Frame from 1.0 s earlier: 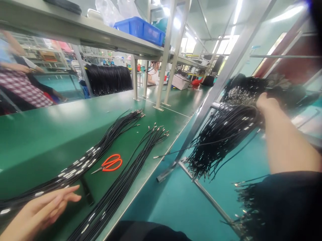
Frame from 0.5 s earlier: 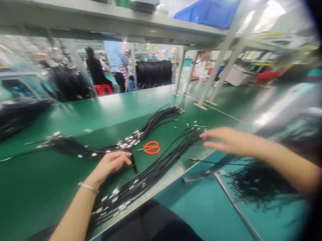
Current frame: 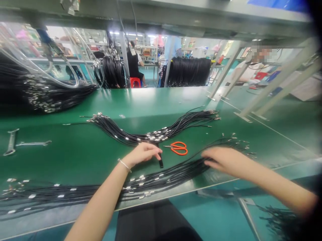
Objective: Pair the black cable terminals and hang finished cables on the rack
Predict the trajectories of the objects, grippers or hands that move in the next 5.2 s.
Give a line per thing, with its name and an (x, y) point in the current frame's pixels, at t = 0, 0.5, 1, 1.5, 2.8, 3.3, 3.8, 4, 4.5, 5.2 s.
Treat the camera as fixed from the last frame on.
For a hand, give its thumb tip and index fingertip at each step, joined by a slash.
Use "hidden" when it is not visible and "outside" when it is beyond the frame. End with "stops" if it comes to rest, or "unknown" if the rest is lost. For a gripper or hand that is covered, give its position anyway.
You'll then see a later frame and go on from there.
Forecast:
black cable with metal terminals: hidden (174, 127) (181, 117) (159, 184) (162, 180) (162, 176) (161, 175) (161, 177) (174, 181) (174, 178)
left hand: (160, 151)/(162, 153) (160, 150)/(161, 153) (146, 132)/(152, 137) (153, 142)/(154, 148) (154, 138)/(156, 139) (158, 141)/(157, 145) (158, 142)/(158, 144) (159, 142)/(159, 144) (170, 159)/(170, 161) (171, 158)/(173, 153)

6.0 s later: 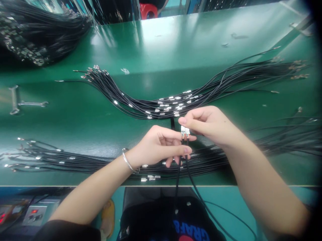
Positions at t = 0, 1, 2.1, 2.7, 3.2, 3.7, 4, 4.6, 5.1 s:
black cable with metal terminals: hidden hidden hidden hidden hidden (195, 96) (174, 86) (221, 177) (185, 170)
left hand: (195, 153)/(198, 141) (185, 135)/(184, 135) unknown
right hand: (177, 120)/(190, 133) (171, 116)/(179, 135) unknown

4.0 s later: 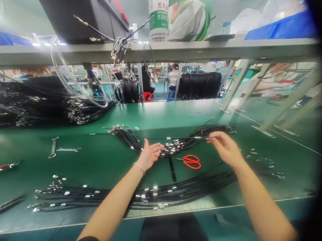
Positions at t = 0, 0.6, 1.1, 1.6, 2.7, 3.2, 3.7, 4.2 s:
black cable with metal terminals: (169, 138) (207, 194) (184, 192) (185, 192) (187, 191) (189, 189) stops
left hand: (148, 138)/(162, 145) (167, 152)/(167, 155) (162, 148)/(162, 147) (163, 148)/(163, 148) (161, 146)/(161, 144) (161, 146)/(161, 145) (162, 147)/(162, 145) (168, 153)/(168, 152)
right hand: (211, 139)/(208, 138) (204, 162)/(206, 166) (169, 147)/(168, 141) (165, 149)/(170, 152) (172, 143)/(170, 144) (163, 157)/(167, 162) (162, 160)/(168, 163) (165, 153)/(167, 156)

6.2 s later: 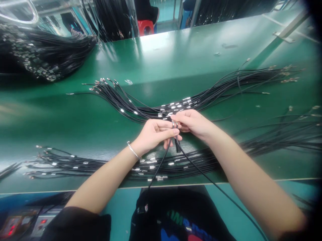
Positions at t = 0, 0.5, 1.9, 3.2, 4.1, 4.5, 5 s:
black cable with metal terminals: (206, 178) (207, 176) (174, 166) (171, 165) stops
slim black utility knife: (178, 147) (178, 147) (188, 152) (206, 112) (201, 129) (197, 120) (199, 124)
left hand: (182, 132)/(182, 130) (182, 133)/(184, 128) (179, 130)/(178, 112) (180, 133)/(180, 119) (179, 133)/(178, 119) stops
right hand: (169, 117)/(179, 127) (169, 115)/(181, 125) (177, 143)/(183, 146) (187, 114)/(179, 112) (181, 124)/(173, 121) (184, 118)/(176, 118) (181, 121)/(174, 120)

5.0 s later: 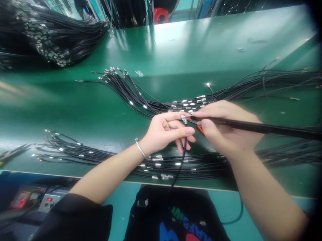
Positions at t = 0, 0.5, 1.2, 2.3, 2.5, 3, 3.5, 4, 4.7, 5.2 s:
black cable with metal terminals: (181, 167) (180, 167) (177, 166) (180, 165) (172, 158) hidden hidden hidden hidden hidden
black cable with metal terminals: hidden hidden hidden hidden hidden hidden hidden hidden (190, 92) (189, 72)
slim black utility knife: (252, 127) (252, 116) (244, 114) (176, 143) stops
curved bundle of black cables: (185, 106) (185, 106) (185, 106) (185, 106) (185, 106) (185, 106) (189, 109) (185, 99) (182, 102) (182, 102)
left hand: (195, 132)/(193, 119) (197, 132)/(193, 120) (196, 128)/(194, 116) (35, 130)/(40, 124) (40, 141)/(46, 137) (153, 126)/(150, 117) (169, 131)/(169, 113) (153, 103)/(150, 94) (174, 114)/(174, 110) (165, 89)/(173, 87)
right hand: (200, 120)/(194, 118) (203, 118)/(197, 118) (213, 103)/(209, 89) outside outside (218, 120)/(213, 108) (214, 111)/(209, 102) (215, 91)/(211, 90) (190, 95)/(191, 95) (215, 68)/(212, 75)

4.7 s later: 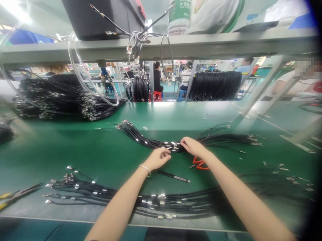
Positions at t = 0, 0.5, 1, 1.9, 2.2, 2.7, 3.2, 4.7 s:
black cable with metal terminals: (180, 143) (177, 132) (181, 144) (215, 203) (218, 204) (197, 196) (194, 193) (186, 202)
left hand: (171, 157)/(171, 154) (165, 141)/(170, 140) (167, 144)/(172, 150) (161, 145)/(161, 151) (169, 157)/(165, 160) (170, 149)/(170, 150) (176, 155)/(178, 153) (177, 159)/(180, 152)
right hand: (180, 144)/(181, 144) (189, 132)/(189, 135) (189, 154)/(193, 157) unknown

